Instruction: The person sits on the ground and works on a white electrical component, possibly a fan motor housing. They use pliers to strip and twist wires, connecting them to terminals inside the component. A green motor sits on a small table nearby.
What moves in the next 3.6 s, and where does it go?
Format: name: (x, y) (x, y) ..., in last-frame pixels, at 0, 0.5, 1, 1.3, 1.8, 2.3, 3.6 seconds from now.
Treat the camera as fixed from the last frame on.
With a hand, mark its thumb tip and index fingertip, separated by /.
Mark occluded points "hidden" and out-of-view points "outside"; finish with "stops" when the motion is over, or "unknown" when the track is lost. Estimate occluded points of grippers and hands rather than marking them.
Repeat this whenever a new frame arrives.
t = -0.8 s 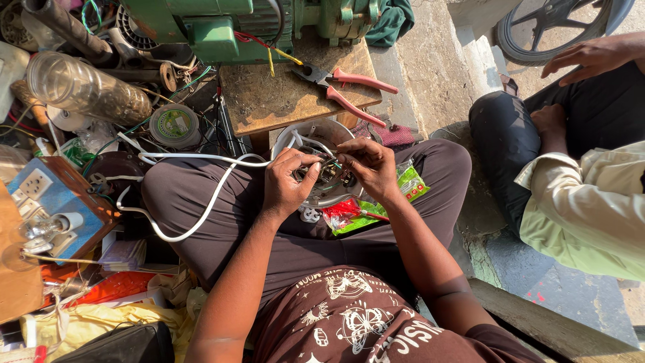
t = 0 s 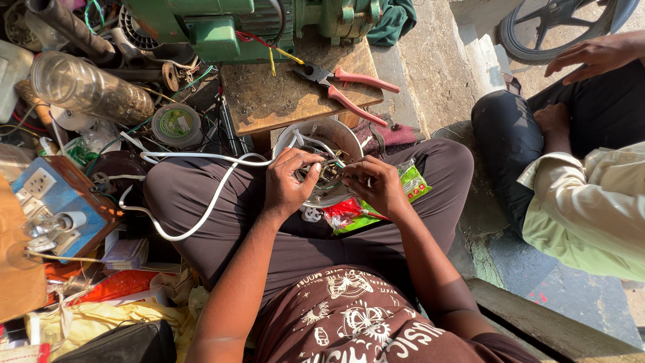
left hand: (317, 165)/(319, 161) (313, 167)/(318, 159) (311, 169)/(316, 162) (316, 169)/(318, 160) (322, 165)/(318, 164) (328, 170)/(322, 161) (212, 229)/(198, 225)
right hand: (344, 182)/(342, 170) (339, 174)/(339, 163) (340, 172)/(341, 170) (342, 166)/(340, 164) (348, 167)/(346, 163) (356, 164)/(354, 156) (366, 196)/(366, 185)

